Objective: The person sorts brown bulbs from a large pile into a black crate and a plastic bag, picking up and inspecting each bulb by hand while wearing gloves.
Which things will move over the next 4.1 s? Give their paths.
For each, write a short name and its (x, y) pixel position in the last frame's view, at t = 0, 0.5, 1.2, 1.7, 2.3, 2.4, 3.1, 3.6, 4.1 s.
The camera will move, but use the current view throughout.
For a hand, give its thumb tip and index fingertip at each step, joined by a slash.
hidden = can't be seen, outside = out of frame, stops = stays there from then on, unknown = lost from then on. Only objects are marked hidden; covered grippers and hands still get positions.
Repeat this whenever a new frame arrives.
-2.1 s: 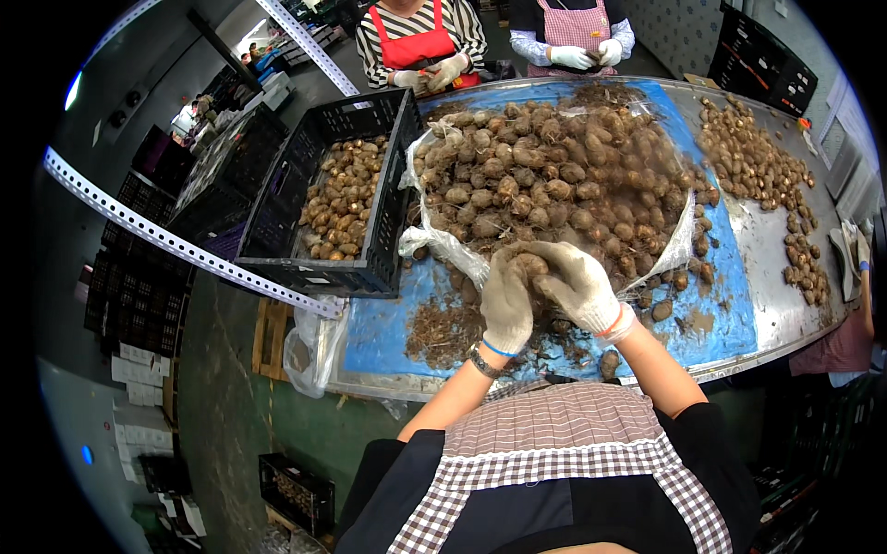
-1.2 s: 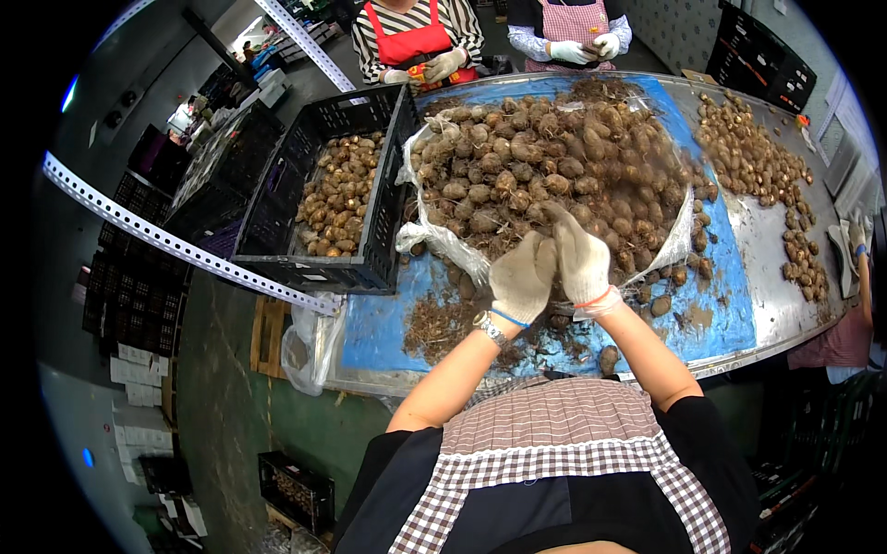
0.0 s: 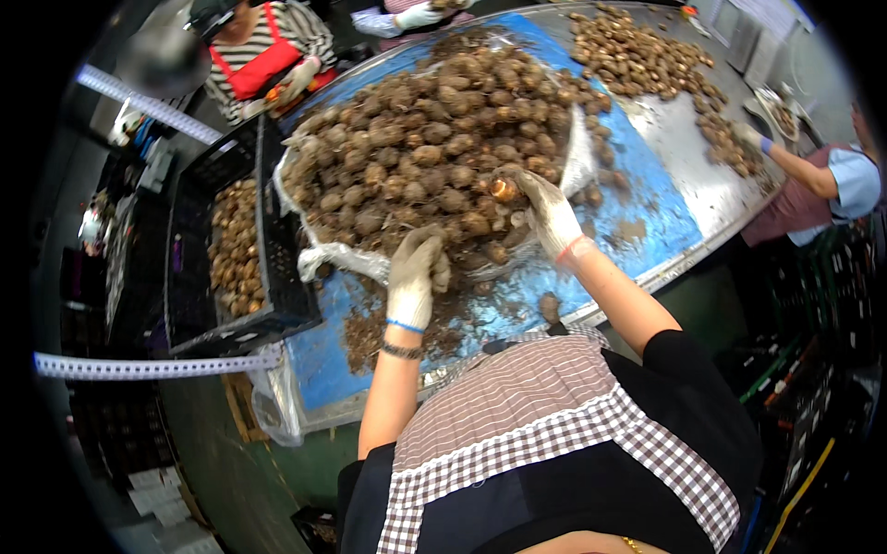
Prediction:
brown taro bulb: (504, 188) (668, 133) hidden hidden hidden hidden hidden hidden hidden
large brown taro bulb: (549, 307) (549, 307) (470, 255) (432, 241) (413, 213) (407, 213) (392, 212) (401, 214) (416, 217)
left hand: (435, 237)/(440, 235) (422, 271)/(419, 259) (475, 255)/(458, 229) (417, 233)/(450, 248) (405, 238)/(408, 222) (409, 237)/(414, 220) (394, 236)/(394, 220) (403, 235)/(393, 219) (423, 236)/(388, 222)
right hand: (520, 182)/(501, 176) (552, 264)/(558, 261) (470, 227)/(458, 238) (427, 243)/(419, 214) (417, 217)/(407, 184) (415, 212)/(398, 183) (414, 240)/(428, 229) (423, 256)/(429, 248) (426, 244)/(441, 237)

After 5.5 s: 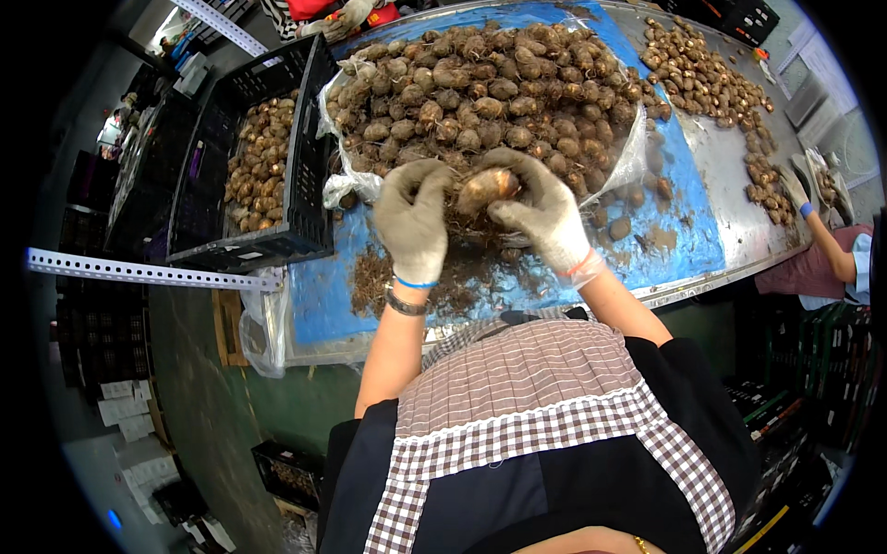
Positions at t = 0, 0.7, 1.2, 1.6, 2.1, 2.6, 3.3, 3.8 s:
large brown taro bulb: (486, 190) (482, 201) (487, 199) (527, 203) (732, 137) hidden hidden hidden
brown taro bulb: hidden hidden hidden hidden hidden (503, 195) (460, 200) (442, 195)
left hand: (432, 173)/(432, 163) (472, 213)/(465, 179) (452, 200)/(445, 184) (473, 214)/(473, 204) (475, 226)/(461, 200) (515, 196)/(493, 167) (459, 213)/(458, 211) (411, 211)/(423, 189)
right hand: (492, 213)/(492, 156) (524, 166)/(510, 165) (496, 214)/(498, 160) (538, 219)/(531, 193) (599, 165)/(599, 141) (508, 165)/(494, 165) (454, 200)/(448, 197) (440, 216)/(441, 178)

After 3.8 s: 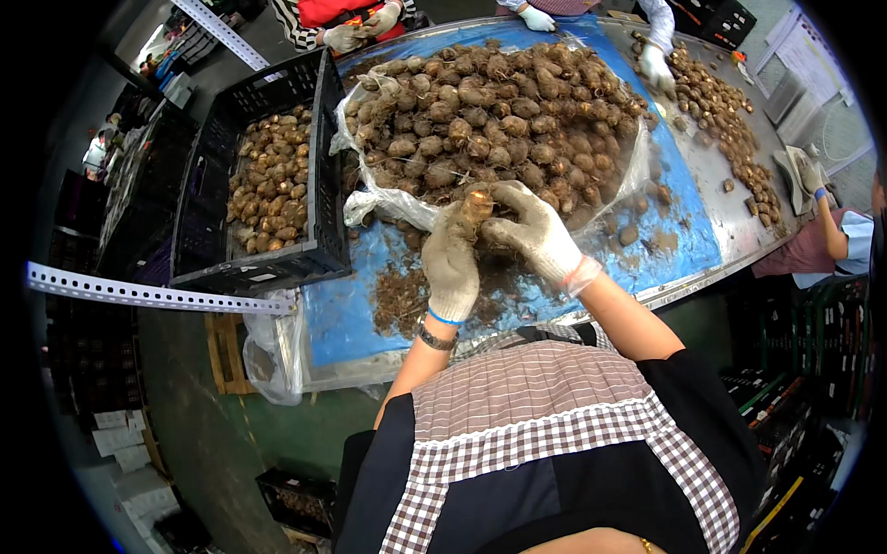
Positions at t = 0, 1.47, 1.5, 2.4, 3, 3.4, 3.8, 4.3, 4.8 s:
brown taro bulb: (475, 209) (518, 216) (519, 215) (531, 252) (709, 204) hidden hidden hidden hidden
left hand: (456, 225)/(463, 204) (497, 214)/(495, 202) (496, 213)/(494, 203) (521, 237)/(526, 226) (440, 256)/(432, 241) (454, 254)/(449, 241) (472, 258)/(472, 249) (522, 209)/(498, 175) (485, 174)/(503, 220)
right hand: (486, 229)/(482, 193) (528, 227)/(536, 176) (530, 227)/(538, 177) (542, 263)/(539, 214) (665, 206)/(659, 197) (600, 163)/(610, 160) (613, 157)/(616, 148) (567, 149)/(553, 147) (514, 189)/(496, 165)

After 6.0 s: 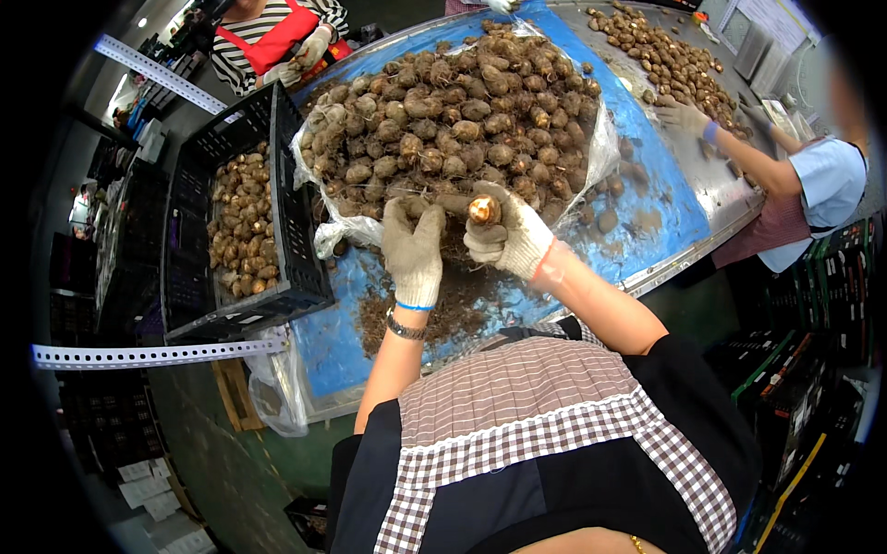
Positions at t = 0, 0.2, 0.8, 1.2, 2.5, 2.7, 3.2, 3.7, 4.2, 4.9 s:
brown taro bulb: (482, 211) (471, 212) (659, 118) hidden hidden hidden hidden hidden hidden hidden
large clear plastic bag: (452, 143) (452, 143) (452, 143) (456, 143) (453, 135) (448, 139) (445, 119) (437, 109) (421, 80) (412, 77)
heap of brown taro bulbs: (450, 127) (450, 127) (450, 127) (452, 134) (448, 110) (442, 116) (428, 85) (410, 62) (431, 97) (455, 143)
left hand: (428, 208)/(422, 203) (452, 225)/(433, 197) (409, 283)/(400, 277) (397, 244)/(401, 245) (364, 262)/(396, 263) (387, 261)/(397, 259) (357, 217)/(367, 211) (319, 200)/(325, 173) (273, 154)/(295, 130) (261, 78)/(284, 67)
right hand: (481, 180)/(445, 205) (485, 186)/(452, 195) (597, 190)/(596, 197) (572, 195)/(568, 188) (583, 107)/(585, 134) (581, 104)/(584, 133) (580, 54)/(571, 77) (558, 26)/(559, 51) outside/(528, 8) outside

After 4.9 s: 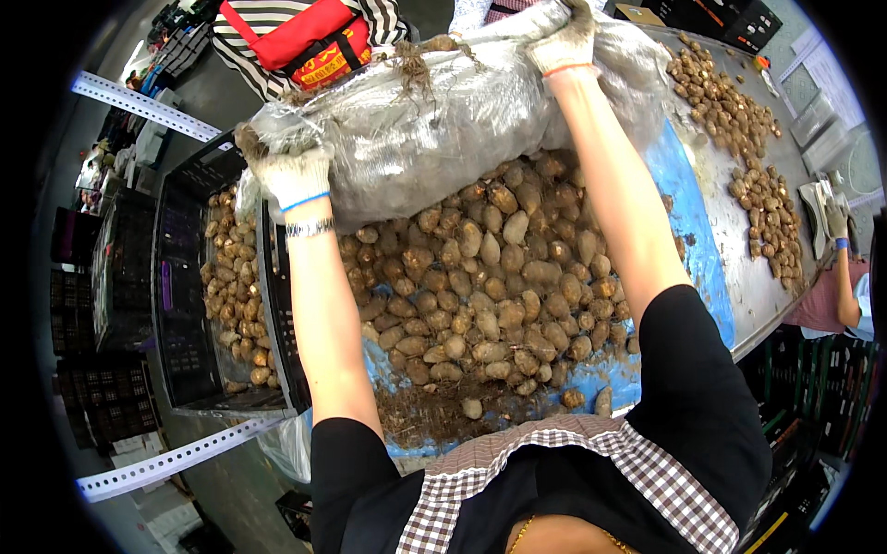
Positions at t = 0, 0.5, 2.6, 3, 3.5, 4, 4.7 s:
large clear plastic bag: (443, 127) (485, 186) (397, 119) (441, 169) (456, 170) (452, 160) (433, 158)
heap of brown taro bulbs: (492, 270) (485, 256) (515, 267) stops
left hand: (238, 130)/(271, 105) (351, 262)/(371, 253) (175, 42)/(193, 26) (315, 106)/(331, 110) (393, 279)/(363, 254) (335, 277)/(331, 265) (152, 249)/(143, 221)
right hand: outside/(564, 23) (586, 57)/(577, 56) outside (532, 58)/(515, 42) (567, 178)/(589, 173) (605, 111)/(603, 115) (631, 42)/(624, 45)

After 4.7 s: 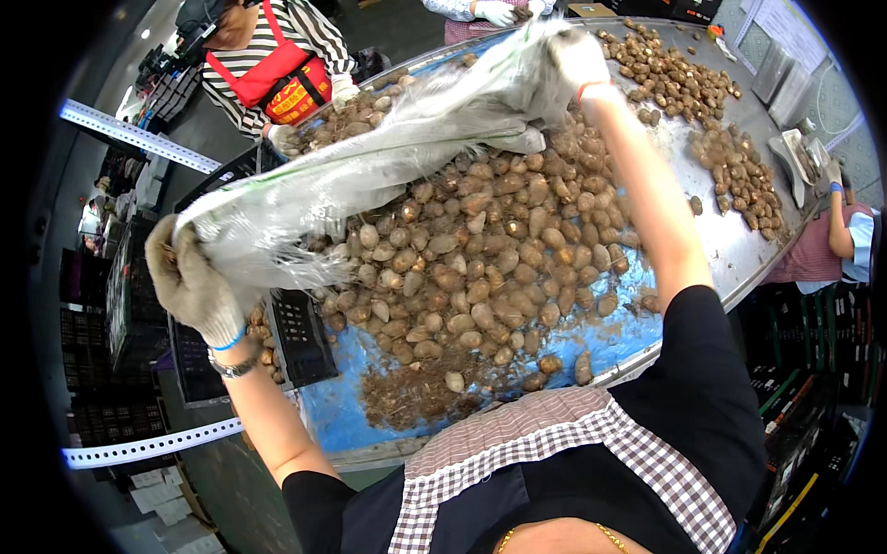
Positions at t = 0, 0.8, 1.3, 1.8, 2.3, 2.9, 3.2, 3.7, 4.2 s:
large clear plastic bag: (381, 159) (310, 92) (386, 150) (337, 182) (339, 128) (368, 161) (362, 173) (357, 181) (384, 275)
left hand: (179, 233)/(172, 216) (75, 239)/(77, 240) (156, 197)/(159, 197) (154, 256)/(160, 251) (110, 213)/(112, 207) (238, 151)/(263, 131) (271, 139)/(279, 126) (285, 135)/(270, 133) (371, 289)/(363, 259)

